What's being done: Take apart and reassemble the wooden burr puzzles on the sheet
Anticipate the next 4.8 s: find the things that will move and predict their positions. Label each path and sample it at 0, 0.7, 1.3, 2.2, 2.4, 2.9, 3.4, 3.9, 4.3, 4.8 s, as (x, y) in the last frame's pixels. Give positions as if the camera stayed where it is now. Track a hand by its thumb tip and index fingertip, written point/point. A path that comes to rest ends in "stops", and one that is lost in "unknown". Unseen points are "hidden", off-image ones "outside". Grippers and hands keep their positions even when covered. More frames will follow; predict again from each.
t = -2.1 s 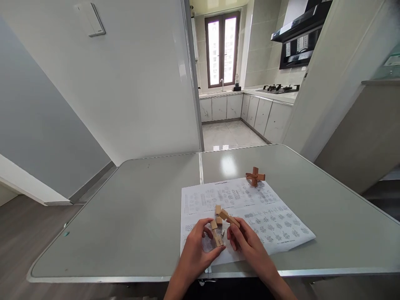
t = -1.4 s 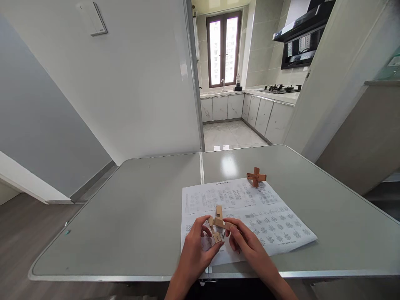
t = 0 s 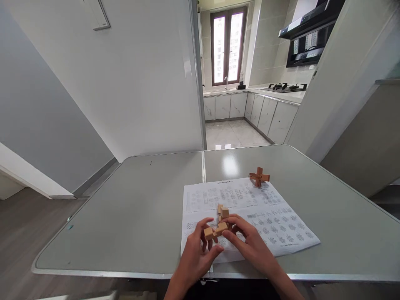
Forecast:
light wooden notched puzzle piece: (214, 231) (213, 215) (216, 216) (221, 228) (221, 230) (219, 233) (215, 231) (205, 226) stops
light wooden notched puzzle piece: (225, 216) (234, 208) (226, 218) (217, 218) (217, 219) (214, 224) (213, 223) (203, 218) stops
light wooden notched puzzle piece: (221, 210) (221, 210) (221, 210) (221, 210) (221, 210) (221, 210) (221, 210) (221, 217) stops
left hand: (221, 242)/(215, 221) (209, 220)/(217, 223) (219, 223)/(220, 219) (227, 235)/(219, 220) (229, 243)/(215, 210) (230, 247)/(219, 216) (224, 241)/(213, 215) (214, 233)/(202, 212) stops
right hand: (223, 230)/(219, 229) (234, 216)/(232, 214) (226, 221)/(221, 220) (227, 215)/(221, 219) (226, 216)/(220, 223) (224, 220)/(220, 225) (225, 218)/(220, 218) (223, 227)/(218, 208) (237, 206)/(220, 218) (221, 224)/(219, 207)

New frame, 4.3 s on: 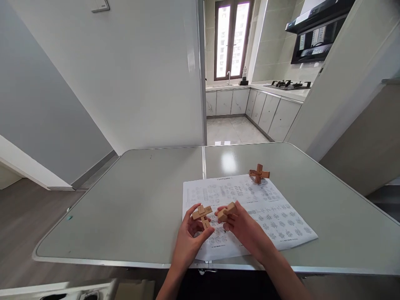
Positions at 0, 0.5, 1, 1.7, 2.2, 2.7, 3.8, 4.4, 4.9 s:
light wooden notched puzzle piece: (204, 220) (204, 220) (202, 220) (203, 224) (209, 230) (213, 232) (213, 231) (217, 224) (267, 193)
light wooden notched puzzle piece: (202, 213) (202, 213) (200, 212) (200, 214) (205, 222) (208, 224) (207, 223) (213, 218) (267, 194)
light wooden notched puzzle piece: (226, 212) (225, 212) (221, 214) (210, 220) (210, 227) (214, 229) (215, 227) (219, 220) (268, 194)
left hand: (213, 227)/(201, 205) (213, 227)/(201, 205) (212, 227)/(199, 205) (212, 230)/(200, 206) (219, 240)/(208, 213) (224, 246)/(214, 214) (224, 242)/(215, 212) (222, 240)/(214, 207) (190, 220)/(190, 213)
right hand: (237, 201)/(220, 212) (221, 218)/(219, 201) (219, 223)/(217, 203) (213, 227)/(211, 212) (218, 226)/(208, 219) (221, 229)/(210, 224) (222, 221)/(220, 230) (228, 213)/(224, 228) (264, 197)/(272, 198)

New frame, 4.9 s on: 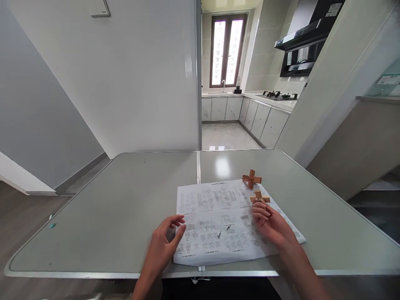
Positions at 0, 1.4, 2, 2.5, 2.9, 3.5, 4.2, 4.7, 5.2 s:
reddish-brown slotted puzzle slat: (252, 179) (252, 179) (252, 177) (231, 172) (208, 191) (207, 195) stops
reddish-brown notched puzzle slat: (251, 179) (251, 179) (252, 176) (231, 171) (209, 194) (208, 199) (208, 199) (210, 199) (213, 199)
reddish-brown notched puzzle slat: (251, 181) (251, 181) (251, 179) (230, 172) (210, 192) (208, 196) (209, 197) (212, 195) (216, 195)
left hand: (185, 226)/(185, 219) (180, 234)/(178, 215) (180, 214)/(178, 202) (197, 192)/(195, 183) (210, 207)/(206, 180) (211, 211)/(208, 186) (212, 212)/(209, 186) (213, 211)/(209, 186) (215, 211)/(213, 186)
right hand: (257, 203)/(264, 203) (241, 231)/(239, 232) (258, 179)/(259, 177) (236, 172)/(238, 176) (215, 192)/(216, 195) (216, 195)/(213, 196) (217, 196)/(215, 197) (218, 193)/(217, 192) (218, 192)/(214, 186)

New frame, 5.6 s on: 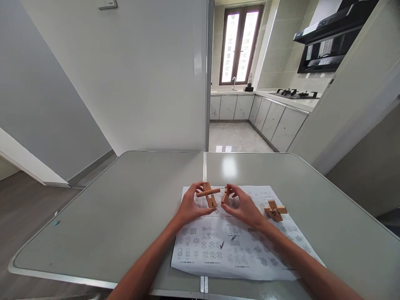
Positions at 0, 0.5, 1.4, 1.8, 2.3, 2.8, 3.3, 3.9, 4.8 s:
reddish-brown slotted puzzle slat: (209, 193) (210, 195) (220, 197) (221, 190) (221, 190) (235, 197) (231, 205) (231, 205) (224, 210)
reddish-brown notched puzzle slat: (210, 197) (212, 200) (222, 212) (218, 205) (216, 206) (211, 197) (211, 203) (216, 203) (209, 209)
reddish-brown notched puzzle slat: (225, 197) (223, 205) (224, 203) (224, 203) (224, 203) (224, 203) (224, 203) (224, 203) (216, 209)
left hand: (215, 210)/(207, 185) (217, 212)/(209, 187) (224, 231)/(220, 199) (218, 201)/(210, 187) (221, 201)/(216, 199) (211, 197)/(208, 193) (209, 198)/(207, 195) (219, 212)/(214, 196) (222, 227)/(219, 194)
right hand: (224, 204)/(226, 187) (222, 212)/(219, 196) (228, 198)/(226, 199) (231, 194)/(229, 195) (229, 194)/(230, 197) (237, 185)/(232, 189) (232, 191)/(228, 197) (230, 194)/(224, 195) (229, 200)/(219, 198)

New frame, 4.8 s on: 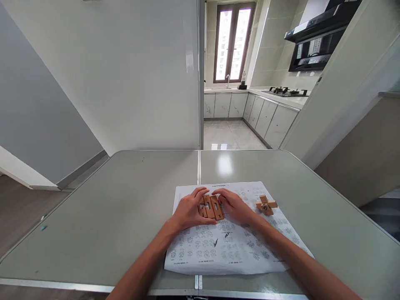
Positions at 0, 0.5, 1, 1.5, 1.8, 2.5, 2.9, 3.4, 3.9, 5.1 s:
light wooden notched puzzle piece: (266, 206) (266, 206) (266, 206) (266, 206) (266, 206) (266, 205) (228, 195) (205, 195) (209, 196) (212, 200)
light wooden notched puzzle piece: (267, 206) (267, 206) (267, 206) (267, 206) (267, 206) (265, 205) (227, 196) (205, 194) (210, 195) (211, 199)
light wooden notched puzzle piece: (266, 208) (266, 208) (266, 208) (266, 208) (266, 208) (265, 203) (228, 193) (205, 192) (211, 195) (217, 197)
reddish-brown slotted puzzle slat: (217, 208) (213, 207) (205, 202) (194, 194) (188, 189) (184, 188) stops
reddish-brown notched puzzle slat: (202, 208) (200, 209) (197, 206) (186, 198) (180, 194) (174, 195) stops
reddish-brown notched puzzle slat: (209, 208) (206, 209) (201, 204) (190, 196) (184, 191) (179, 192) stops
left hand: (216, 225)/(213, 192) (219, 227)/(214, 193) (212, 213)/(208, 194) (201, 201)/(193, 185) (193, 194)/(185, 181) (207, 204)/(207, 188) (212, 206)/(210, 188) (213, 204)/(208, 186) (212, 205)/(209, 185) (218, 211)/(210, 187)
right hand: (223, 198)/(213, 196) (221, 198)/(212, 196) (221, 198)/(213, 196) (219, 200)/(213, 198) (218, 200)/(213, 198) (272, 200)/(274, 203) (234, 194)/(235, 197) (216, 194)/(214, 200) (212, 200)/(210, 201) (213, 200)/(218, 202)

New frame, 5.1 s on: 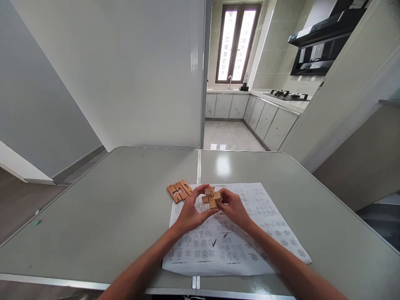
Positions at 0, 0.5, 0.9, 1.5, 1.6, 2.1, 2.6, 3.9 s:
light wooden notched puzzle piece: (211, 199) (211, 200) (202, 189) (200, 190) (200, 191) (208, 200) (203, 203) (204, 206)
light wooden notched puzzle piece: (211, 198) (209, 199) (203, 187) (202, 187) (203, 189) (212, 199) (221, 190) (215, 204)
light wooden notched puzzle piece: (216, 197) (217, 198) (209, 203) (207, 201) (208, 202) (214, 203) (214, 203) (210, 205)
left hand: (217, 210)/(210, 186) (216, 211)/(207, 184) (208, 196)/(200, 181) (196, 185)/(206, 184) (197, 186)/(206, 184) (209, 199)/(211, 187) (210, 212)/(204, 191) (213, 220)/(210, 191)
right hand: (213, 200)/(217, 202) (213, 201)/(212, 199) (213, 200)/(208, 196) (210, 208)/(203, 199) (210, 209)/(204, 194) (210, 209)/(209, 189) (217, 197)/(218, 182) (215, 217)/(209, 196)

